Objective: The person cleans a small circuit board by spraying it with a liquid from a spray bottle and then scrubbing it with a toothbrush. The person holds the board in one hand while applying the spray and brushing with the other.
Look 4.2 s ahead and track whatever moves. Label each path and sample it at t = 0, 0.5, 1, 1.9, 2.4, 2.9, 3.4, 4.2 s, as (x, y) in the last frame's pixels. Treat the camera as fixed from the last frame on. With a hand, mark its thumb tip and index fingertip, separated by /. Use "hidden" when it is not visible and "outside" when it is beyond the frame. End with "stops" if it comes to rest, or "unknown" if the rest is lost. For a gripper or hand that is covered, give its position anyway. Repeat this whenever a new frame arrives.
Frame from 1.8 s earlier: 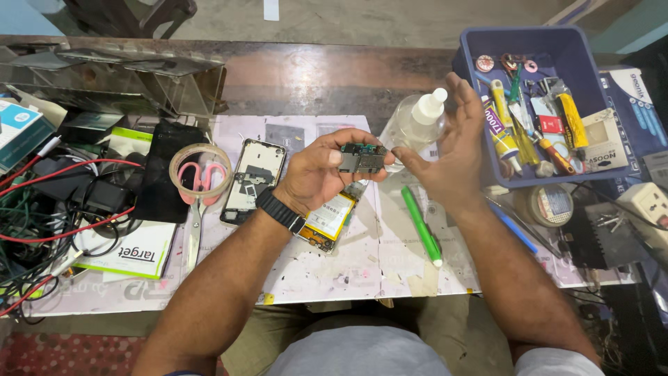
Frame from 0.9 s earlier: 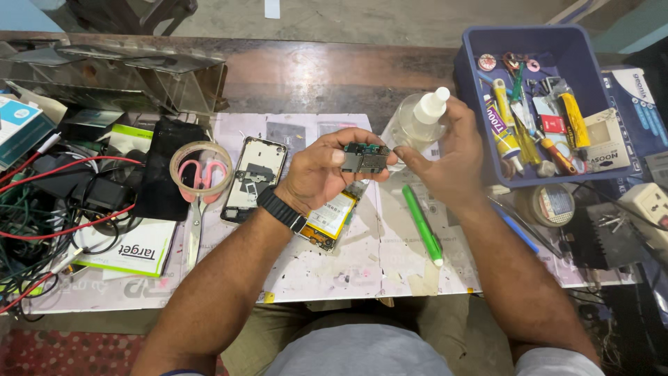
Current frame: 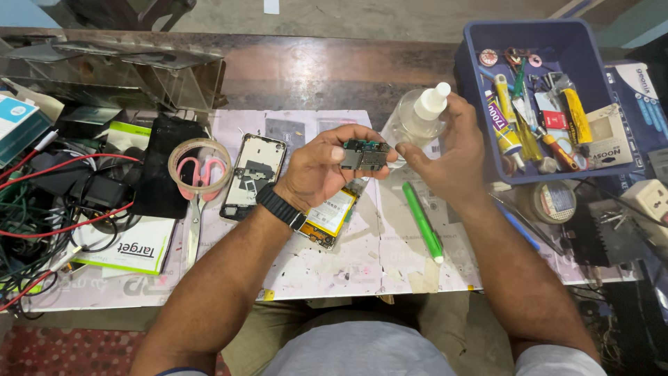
small circuit board: (364, 156) (364, 156) (364, 155) (363, 156) (364, 157) (363, 154) (343, 130) (346, 134)
clear spray bottle: (417, 121) (417, 121) (417, 119) (417, 120) (417, 120) (416, 119) (413, 106) (447, 199)
left hand: (337, 151)/(379, 138) (337, 151)/(379, 139) (337, 152)/(378, 136) (335, 154)/(379, 138) (335, 154)/(379, 138) (334, 152)/(378, 136) (312, 131)/(353, 108) (318, 133)/(360, 113)
right hand: (400, 146)/(437, 96) (399, 145)/(436, 97) (392, 138)/(449, 85) (388, 140)/(430, 97) (388, 139)/(430, 97) (389, 139)/(430, 96) (387, 118)/(428, 81) (494, 188)/(418, 124)

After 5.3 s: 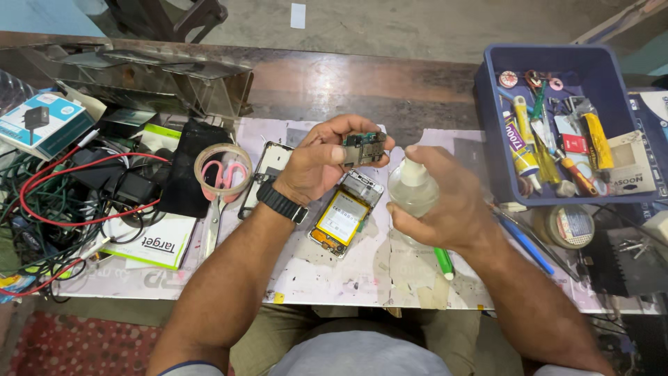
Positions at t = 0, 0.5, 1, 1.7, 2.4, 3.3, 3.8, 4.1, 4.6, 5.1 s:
small circuit board: (363, 149) (367, 153) (368, 154) (368, 152) (377, 148) (379, 147) (384, 152) (385, 152) (376, 146) (374, 143)
clear spray bottle: (413, 188) (416, 187) (423, 187) (428, 182) (419, 181) (423, 178) (425, 177) (425, 176) (421, 183) (421, 182)
left hand: (339, 154)/(374, 129) (344, 159)/(377, 132) (346, 161)/(379, 134) (345, 160)/(376, 133) (376, 169)/(374, 122) (383, 166)/(370, 103) (386, 174)/(377, 112) (387, 173)/(377, 110) (381, 166)/(366, 104) (380, 162)/(356, 98)
right hand: (394, 206)/(413, 149) (395, 203)/(420, 143) (401, 195)/(430, 138) (407, 187)/(438, 132) (401, 194)/(425, 135) (405, 189)/(424, 130) (407, 184)/(426, 133) (407, 186)/(425, 130) (405, 192)/(419, 141) (404, 193)/(419, 139)

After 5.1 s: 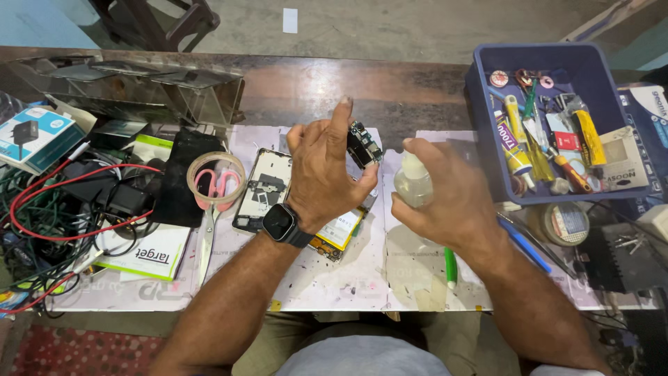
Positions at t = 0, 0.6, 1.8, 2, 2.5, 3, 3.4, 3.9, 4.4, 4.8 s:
small circuit board: (363, 145) (368, 147) (361, 147) (377, 159) (383, 172) (378, 166) (362, 152) (351, 146) (347, 148) (342, 145)
clear spray bottle: (413, 183) (413, 180) (440, 130) stops
blue toothbrush: (521, 241) (521, 241) hidden hidden (518, 230) (527, 233) (577, 233) (494, 207) (377, 170) (356, 167)
left hand: (371, 164)/(343, 101) (379, 170)/(336, 95) (338, 148)/(372, 121) (352, 163)/(388, 132) (357, 175)/(401, 146) (356, 169)/(395, 142) (339, 145)/(386, 125) (327, 122)/(374, 123) (312, 117)/(370, 123) (305, 114)/(366, 118)
right hand: (396, 195)/(408, 141) (395, 193)/(409, 133) (484, 184)/(516, 153) (500, 226)/(504, 218) (530, 242)/(530, 233) (534, 241)/(530, 223) (606, 255)/(600, 245) (601, 196)/(586, 189) (403, 198)/(397, 176) (392, 193)/(380, 168)

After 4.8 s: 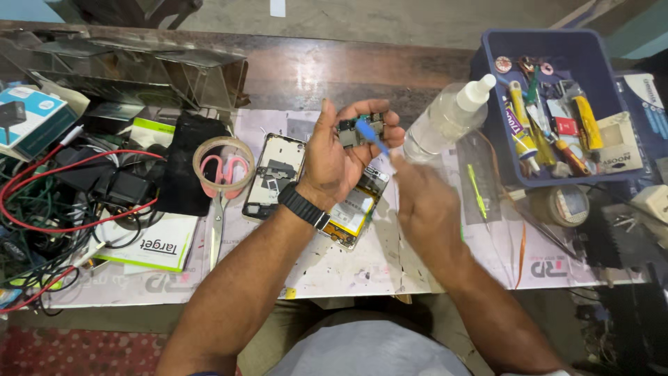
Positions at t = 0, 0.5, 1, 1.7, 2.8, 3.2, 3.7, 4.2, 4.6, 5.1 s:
small circuit board: (359, 131) (357, 132) (360, 130) (358, 128) (346, 123) (345, 125) (356, 130) (359, 130) (354, 129) (353, 126)
blue toothbrush: (384, 149) (384, 143) (376, 148) (377, 152) (378, 156) (390, 149) (378, 147) (390, 145) (397, 146) (366, 160)
left hand: (322, 99)/(383, 104) (323, 99)/(381, 104) (320, 97)/(382, 104) (320, 94)/(380, 104) (298, 91)/(369, 98) (297, 93)/(367, 98) (314, 96)/(381, 106) (322, 97)/(381, 106) (316, 95)/(376, 104) (314, 94)/(376, 100)
right hand: (408, 178)/(399, 152) (399, 178)/(395, 149) (389, 180)/(383, 152) (388, 179)/(380, 157) (392, 182)/(386, 160) (402, 184)/(390, 158) (397, 176)/(392, 153) (400, 175)/(398, 151) (402, 178)/(401, 152) (393, 186)/(382, 159)

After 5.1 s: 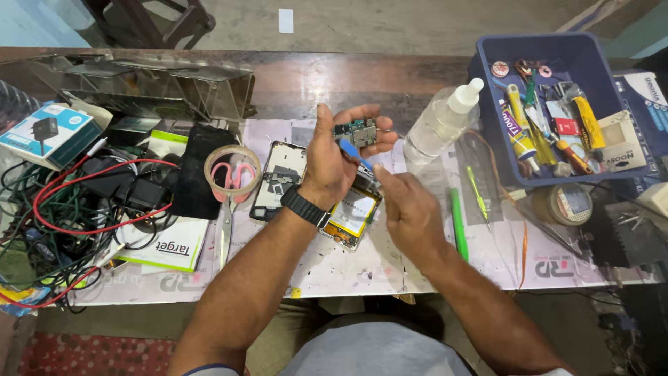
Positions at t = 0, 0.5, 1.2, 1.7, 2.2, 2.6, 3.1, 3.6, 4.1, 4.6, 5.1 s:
blue toothbrush: (367, 165) (373, 163) (389, 154) (379, 155) (411, 146) (407, 149) (376, 166) (387, 160) stops
left hand: (317, 105)/(375, 109) (305, 103)/(367, 107) (323, 109)/(380, 114) (324, 109)/(380, 115) (340, 115)/(374, 106) (325, 108)/(374, 109) (319, 109)/(385, 118) (312, 111)/(381, 117) (326, 114)/(385, 119) (321, 112)/(383, 115) (321, 109)/(381, 113)
right hand: (394, 190)/(382, 164) (393, 186)/(385, 165) (397, 182)/(394, 159) (394, 183)/(389, 159) (408, 173)/(415, 145) (402, 168)/(407, 135) (379, 190)/(374, 160) (390, 177)/(388, 157) (382, 178)/(383, 156) (389, 178)/(390, 157) (393, 176)/(394, 155)

